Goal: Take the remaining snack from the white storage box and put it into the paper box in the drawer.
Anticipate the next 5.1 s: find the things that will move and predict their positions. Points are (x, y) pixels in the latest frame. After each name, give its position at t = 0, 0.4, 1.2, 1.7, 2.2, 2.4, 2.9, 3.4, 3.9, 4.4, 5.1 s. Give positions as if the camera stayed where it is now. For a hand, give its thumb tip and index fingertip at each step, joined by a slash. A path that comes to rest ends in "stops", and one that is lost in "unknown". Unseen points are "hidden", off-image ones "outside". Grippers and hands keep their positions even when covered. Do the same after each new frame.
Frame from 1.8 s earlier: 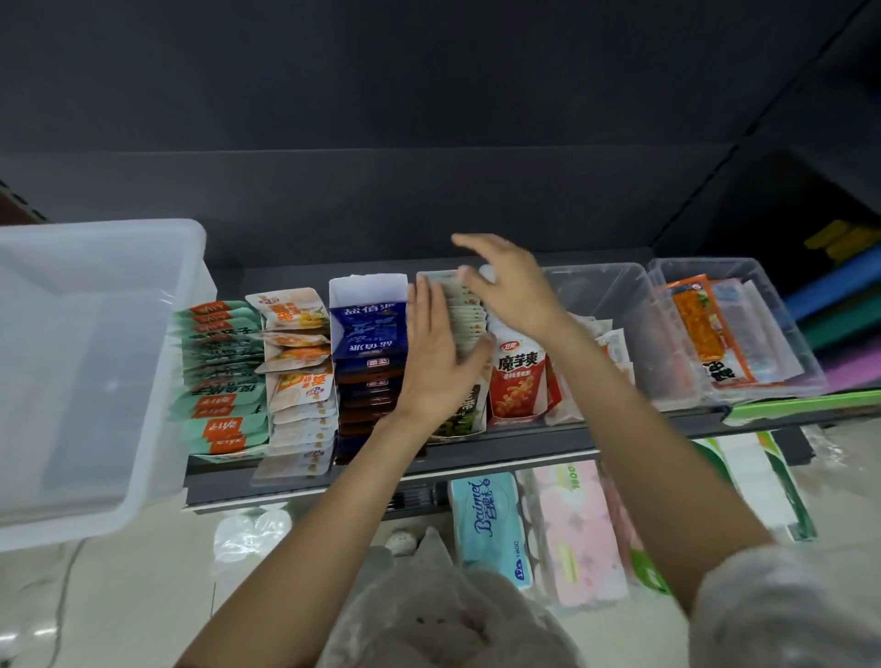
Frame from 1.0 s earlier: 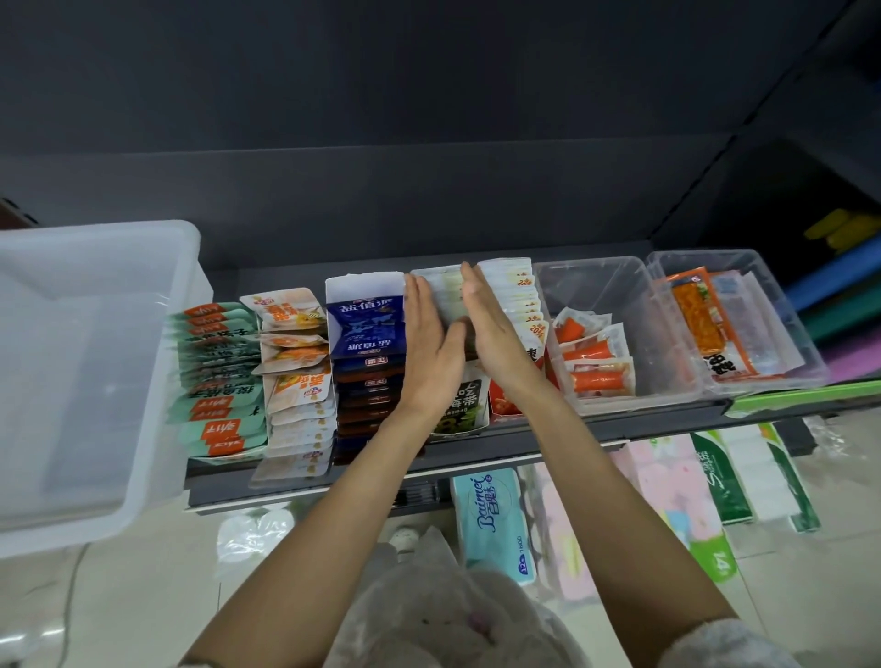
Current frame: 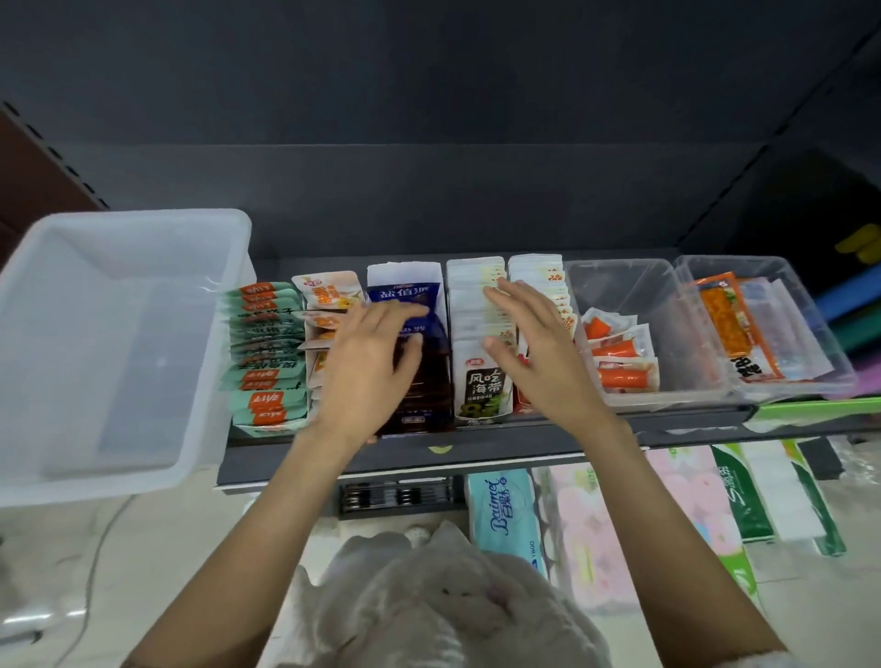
row of blue snack packets: (413, 344) (413, 344) (400, 348) (400, 336) (400, 349) (398, 349) (392, 351) (396, 349) (397, 350) (397, 353) (394, 359)
left hand: (417, 332)/(421, 303) (395, 395)/(381, 333) (381, 334)/(388, 328) (422, 414)/(422, 360) (392, 313)/(391, 294) (392, 318)/(396, 287) (378, 288)/(385, 275) (413, 350)/(399, 279) (387, 332)/(392, 278) (383, 346)/(390, 318) (392, 351)/(404, 311)
right hand: (484, 335)/(486, 285) (412, 362)/(392, 267) (409, 275)/(396, 261) (418, 287)/(408, 265) (425, 267)/(410, 250) (412, 368)/(415, 332) (417, 317)/(418, 296) (423, 286)/(412, 259) (406, 273)/(404, 283) (406, 284)/(399, 269) (404, 277)/(390, 257)

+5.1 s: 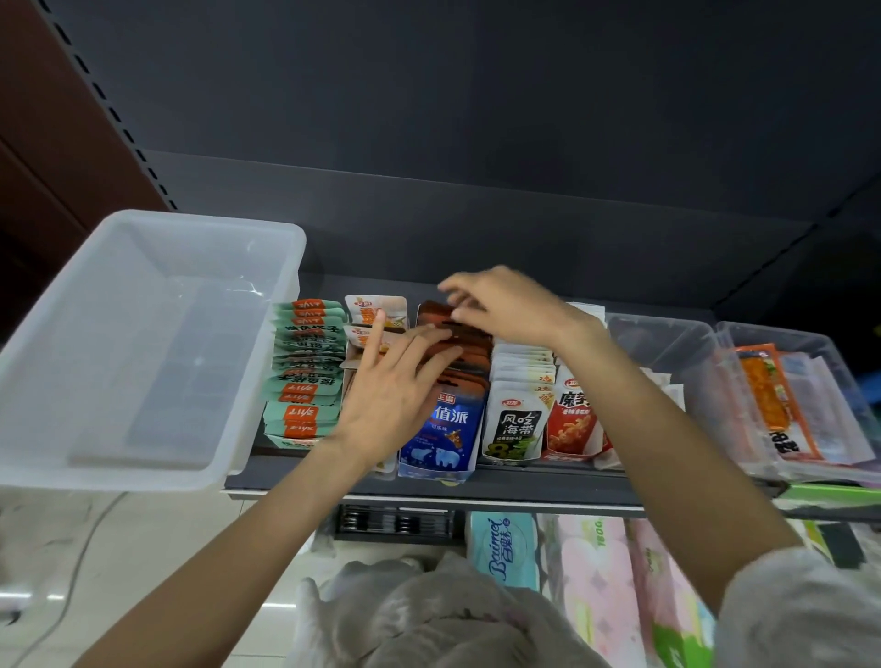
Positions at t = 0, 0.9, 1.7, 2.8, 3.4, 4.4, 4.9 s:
row of blue snack packets: (449, 395) (445, 394) (452, 388) (450, 385) (459, 386) (420, 409) (420, 409)
row of white and orange snack packets: (369, 331) (369, 331) (369, 331) (369, 331) (369, 331) (369, 331) (355, 390)
left hand: (431, 382)/(448, 344) (429, 375)/(445, 323) (444, 364)/(435, 317) (432, 355)/(431, 344) (450, 354)/(456, 332) (349, 362)/(326, 311) (363, 426)/(377, 363)
right hand: (453, 311)/(440, 289) (477, 346)/(472, 344) (494, 300)/(489, 296) (486, 321)/(483, 318) (478, 307)/(476, 306) (416, 368)/(416, 305) (406, 328)/(384, 304)

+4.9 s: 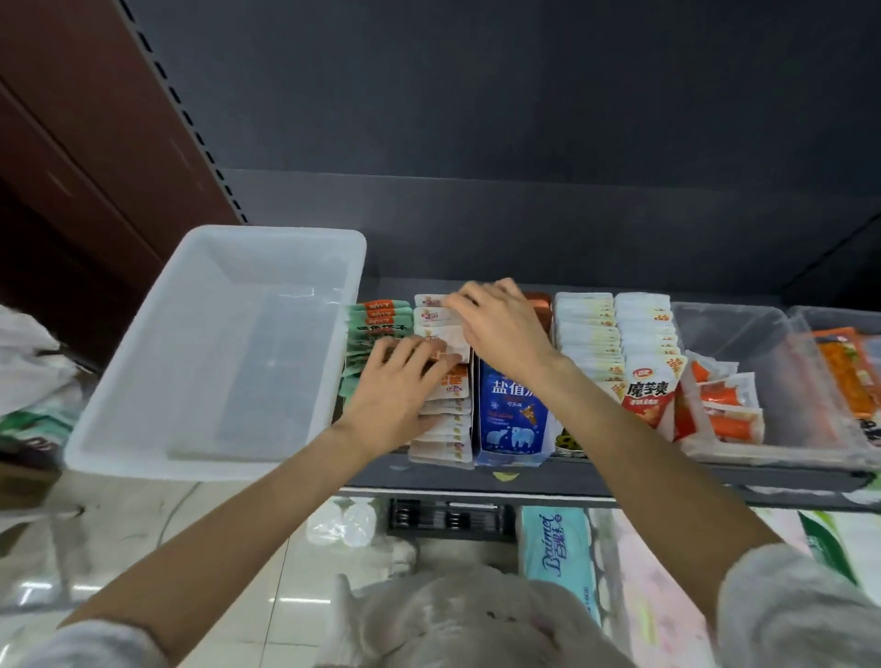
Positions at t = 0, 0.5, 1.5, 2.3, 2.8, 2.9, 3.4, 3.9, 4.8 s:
left hand: (435, 419)/(447, 358) (433, 355)/(439, 348) (439, 434)/(444, 397) (432, 352)/(438, 338) (429, 463)/(440, 427) (429, 418)/(433, 406) (434, 364)/(438, 338) (441, 384)/(444, 329) (429, 323)/(441, 311)
right hand: (472, 324)/(450, 302) (463, 340)/(445, 305) (459, 330)/(456, 302) (454, 330)/(450, 296) (469, 358)/(467, 346) (470, 360)/(469, 348) (466, 398)/(456, 358) (475, 325)/(468, 316) (466, 285)/(457, 290)

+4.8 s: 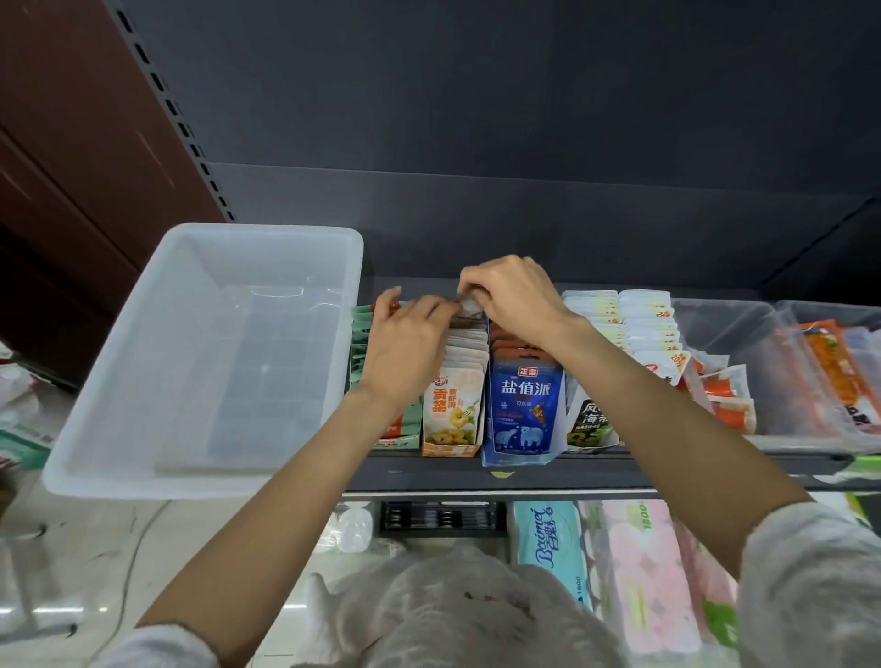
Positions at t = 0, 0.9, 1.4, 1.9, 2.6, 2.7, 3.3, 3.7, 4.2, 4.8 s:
left hand: (440, 324)/(451, 312) (435, 332)/(442, 338) (430, 322)/(436, 323) (447, 394)/(434, 351) (448, 344)/(439, 311) (446, 339)/(444, 308) (463, 295)/(470, 295) (465, 303)/(476, 296) (451, 355)/(441, 304) (446, 376)/(437, 331)
right hand: (475, 285)/(466, 289) (477, 295)/(454, 291) (464, 300)/(454, 304) (459, 413)/(476, 356) (480, 375)/(486, 331) (468, 365)/(470, 324) (477, 373)/(482, 326) (478, 379)/(482, 327) (469, 397)/(477, 352) (471, 382)/(481, 333)

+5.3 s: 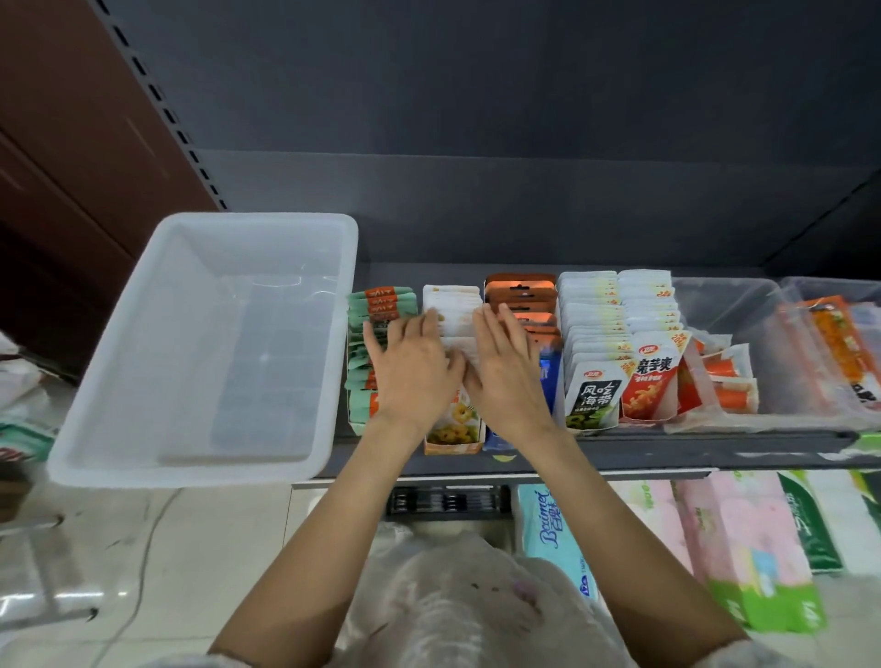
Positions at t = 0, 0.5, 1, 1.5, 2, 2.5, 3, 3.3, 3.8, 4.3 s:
row of white and orange snack packets: (453, 358) (453, 366) (453, 370) (456, 362) (457, 362) (459, 368) (460, 353) (460, 349) (437, 375) (437, 375)
row of green snack packets: (366, 337) (366, 337) (366, 337) (366, 337) (366, 337) (366, 337) (366, 337) (366, 337) (366, 337) (319, 364)
left hand: (452, 341)/(431, 301) (437, 364)/(415, 333) (428, 365)/(413, 334) (465, 378)/(426, 330) (470, 374)/(431, 324) (452, 335)/(427, 289) (457, 334)/(426, 293) (464, 331)/(432, 294) (341, 369)/(329, 355) (365, 366)/(372, 346)
right hand: (460, 354)/(478, 308) (466, 368)/(477, 327) (481, 371)/(498, 332) (477, 387)/(486, 338) (473, 385)/(480, 336) (481, 359)/(500, 301) (454, 347)/(483, 290) (451, 343)/(481, 287) (422, 314)/(410, 267) (396, 309)/(382, 294)

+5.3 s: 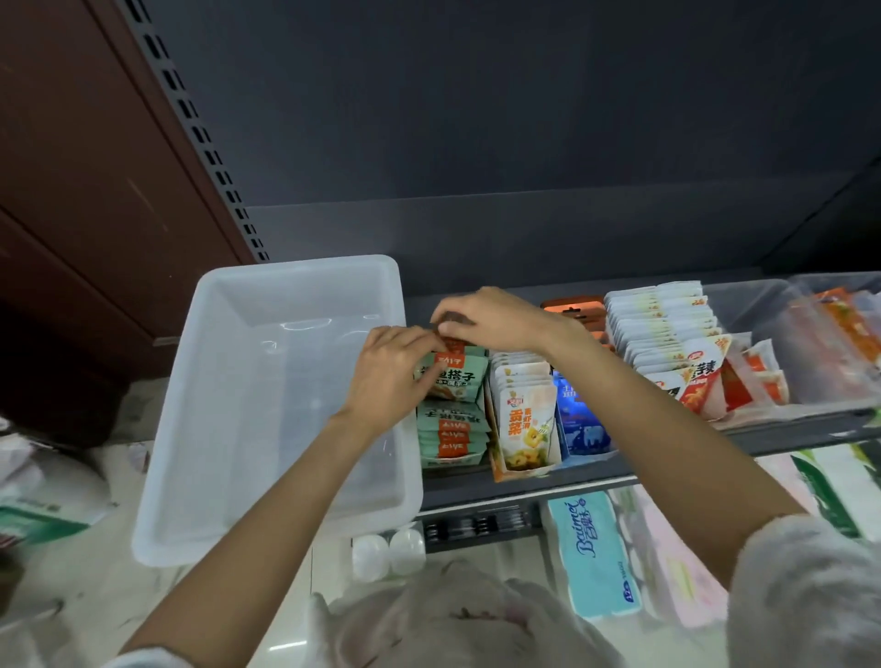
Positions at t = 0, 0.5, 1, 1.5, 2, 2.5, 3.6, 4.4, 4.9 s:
row of green snack packets: (453, 397) (455, 384) (451, 388) (450, 380) (451, 370) (454, 372) (458, 384) (453, 375) (454, 383)
left hand: (442, 362)/(441, 355) (449, 366)/(449, 359) (440, 447)/(443, 425) (420, 436)/(453, 412) (429, 417)/(441, 412) (430, 424)/(450, 411) (453, 431)/(465, 394) (446, 407)/(454, 395) (437, 441)/(423, 402)
right hand: (441, 327)/(434, 327) (461, 455)/(452, 406) (483, 377)/(442, 357) (466, 383)/(437, 351) (456, 384)/(443, 369) (494, 418)/(488, 416) (489, 446)/(505, 426) (479, 461)/(473, 459) (497, 448)/(502, 411)

